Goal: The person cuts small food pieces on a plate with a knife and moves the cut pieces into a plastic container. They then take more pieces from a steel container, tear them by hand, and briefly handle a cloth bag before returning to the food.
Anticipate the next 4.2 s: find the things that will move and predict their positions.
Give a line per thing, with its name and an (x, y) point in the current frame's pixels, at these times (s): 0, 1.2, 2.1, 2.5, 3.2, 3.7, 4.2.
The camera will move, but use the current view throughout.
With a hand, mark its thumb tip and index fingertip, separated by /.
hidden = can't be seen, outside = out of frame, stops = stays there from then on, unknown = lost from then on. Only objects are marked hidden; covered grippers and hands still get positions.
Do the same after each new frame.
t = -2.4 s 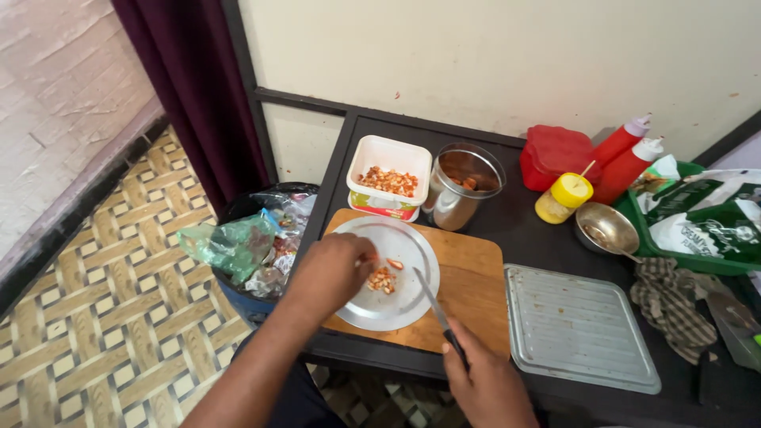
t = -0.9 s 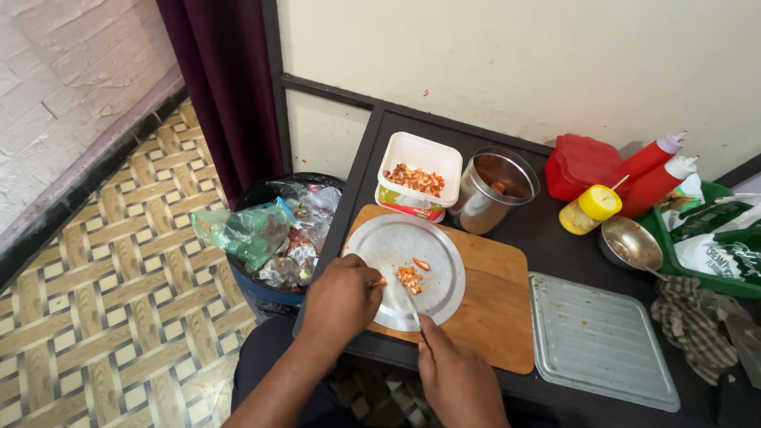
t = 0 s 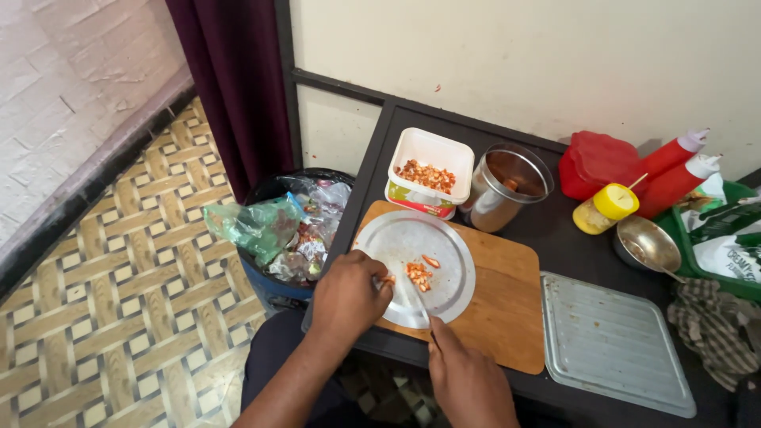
black-handled knife: (422, 309) (407, 310) (401, 309) (409, 317) (472, 314) (450, 314) (452, 311)
left hand: (388, 286)/(383, 277) (383, 285)/(382, 282) (380, 288)/(381, 285) (384, 287)/(381, 285) (428, 270)/(433, 260) (419, 258)/(412, 257) (423, 253)/(410, 254)
right hand: (431, 350)/(431, 316) (414, 348)/(416, 310) (410, 352)/(413, 315) (422, 359)/(420, 321) (478, 351)/(479, 318) (457, 342)/(460, 324) (457, 340)/(462, 321)

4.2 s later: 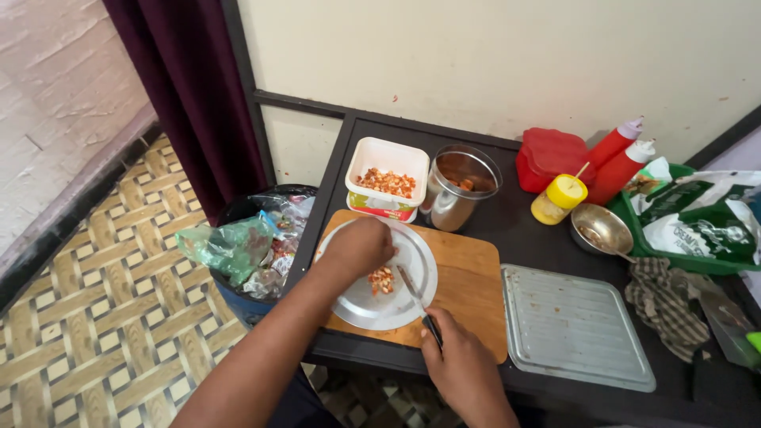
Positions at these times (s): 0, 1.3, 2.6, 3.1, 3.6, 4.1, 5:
black-handled knife: (420, 304) (375, 314) (381, 305) (364, 306) (387, 307) (428, 277) (433, 275)
pile of chopped food pieces: (380, 281) (380, 281) (380, 281) (380, 281) (380, 281) (380, 281) (361, 266)
small orange food slice: (394, 251) (346, 281) (351, 283) (348, 280) hidden hidden hidden
left hand: (391, 253)/(379, 254) (348, 283)/(346, 280) (348, 285)/(347, 280) (344, 287)/(345, 282) (352, 280)/(354, 278) (352, 268)/(360, 251) (342, 265)/(351, 250)
right hand: (425, 332)/(431, 314) (393, 358)/(390, 322) (390, 344)/(393, 307) (375, 344)/(375, 307) (401, 349)/(399, 306) (436, 296)/(439, 274) (362, 271)/(360, 251)

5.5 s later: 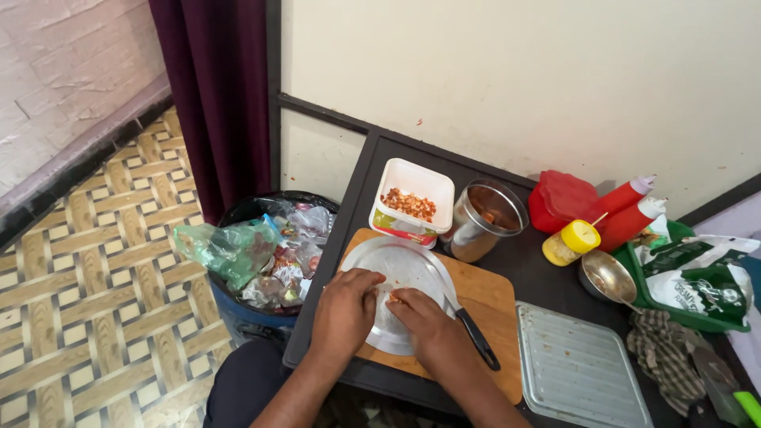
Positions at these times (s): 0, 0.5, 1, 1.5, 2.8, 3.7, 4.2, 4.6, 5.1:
pile of chopped food pieces: (394, 298) (419, 292) (417, 204) stops
right hand: (409, 328)/(389, 305) (418, 293)/(411, 278) (420, 192)/(420, 182) (417, 300)/(396, 284) (430, 334)/(416, 325) (425, 284)/(420, 281) (423, 320)/(416, 317) (438, 246)/(433, 241) (477, 211)/(481, 198)

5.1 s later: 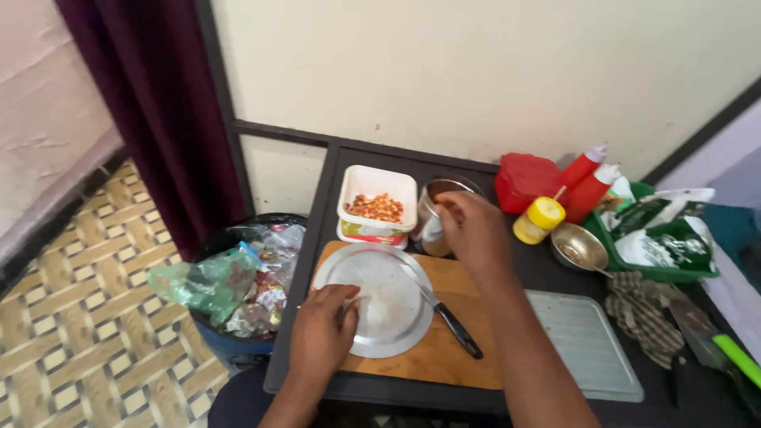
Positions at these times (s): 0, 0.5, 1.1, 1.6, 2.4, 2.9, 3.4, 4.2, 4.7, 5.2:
black-handled knife: (436, 304) (436, 304) (436, 304) (436, 304) (436, 304) (434, 306) (439, 314) (389, 319) (411, 344) (407, 338)
tall steel container: (440, 214) (471, 239) (459, 222) (433, 209) (451, 222) stops
reddish-brown food chunk: hidden hidden (460, 235) (453, 244) (441, 261) (377, 313) (372, 310) (372, 309) (366, 313) (363, 313)
left hand: (355, 306)/(355, 291) (428, 287)/(433, 248) (444, 257)/(444, 247) (441, 252)/(448, 241) (425, 261)/(431, 243) (375, 329)/(378, 306) (375, 320)/(372, 309) (373, 317)/(369, 307) (365, 326)/(365, 314) (368, 328)/(359, 298)
right hand: (439, 209)/(441, 195) (476, 284)/(469, 272) (469, 240)/(475, 218) (444, 215)/(448, 209) (457, 267)/(454, 255) (423, 309)/(431, 295) (452, 346)/(460, 329) (403, 369)/(399, 323) (427, 388)/(422, 342) (422, 375)/(416, 336)

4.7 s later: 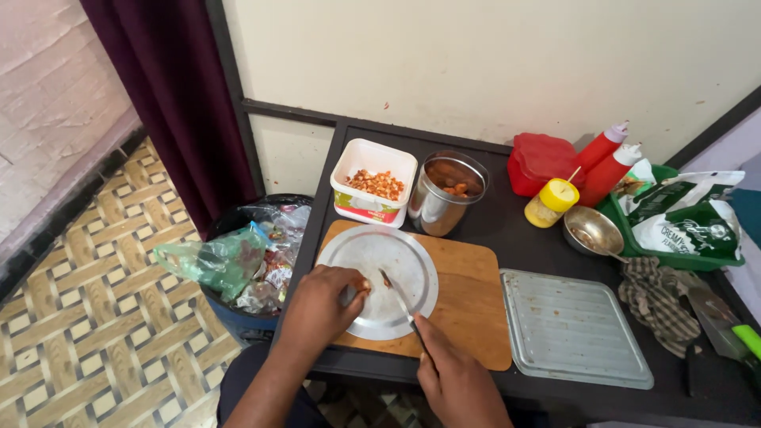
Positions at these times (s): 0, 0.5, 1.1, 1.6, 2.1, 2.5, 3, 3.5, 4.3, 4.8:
black-handled knife: (408, 315) (405, 310) (433, 295) (420, 291) (396, 315) (398, 329) (407, 322) (423, 292) (457, 322) (457, 322)
reddish-brown food chunk: (364, 285) (360, 285) (361, 289) (370, 289) (371, 289) (374, 287) (359, 288) (367, 282) (376, 290) (382, 302)
left hand: (363, 297)/(362, 286) (365, 299)/(356, 270) (367, 295)/(363, 280) (365, 294)/(372, 294) (371, 296)/(371, 292) (372, 291)/(370, 290) (351, 299)/(362, 281) (365, 289)/(365, 268) (370, 295)/(375, 289) (380, 311)/(380, 298)
right hand: (423, 358)/(419, 313) (419, 346)/(415, 309) (438, 320)/(435, 284) (429, 322)/(432, 295) (417, 371)/(410, 321) (428, 402)/(421, 348) (421, 365)/(414, 317) (427, 322)/(426, 282) (381, 304)/(379, 280) (388, 310)/(387, 290)

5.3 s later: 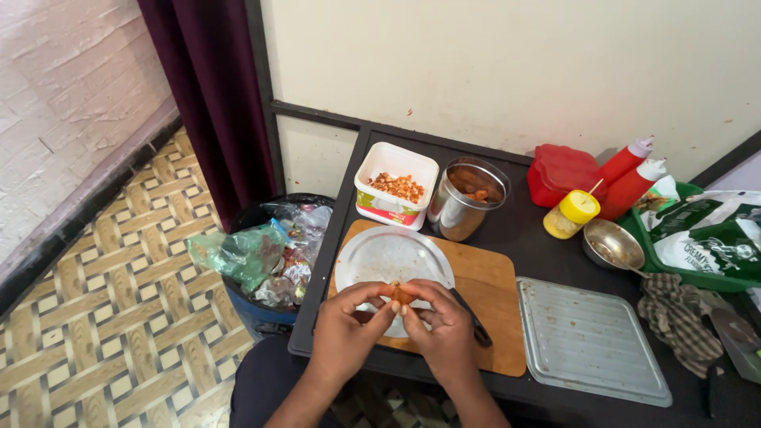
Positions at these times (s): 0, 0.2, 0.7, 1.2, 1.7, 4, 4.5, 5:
right hand: (404, 310)/(404, 287) (408, 311)/(408, 284) (416, 306)/(417, 285) (405, 302)/(408, 287) (640, 298)/(663, 286) outside outside outside

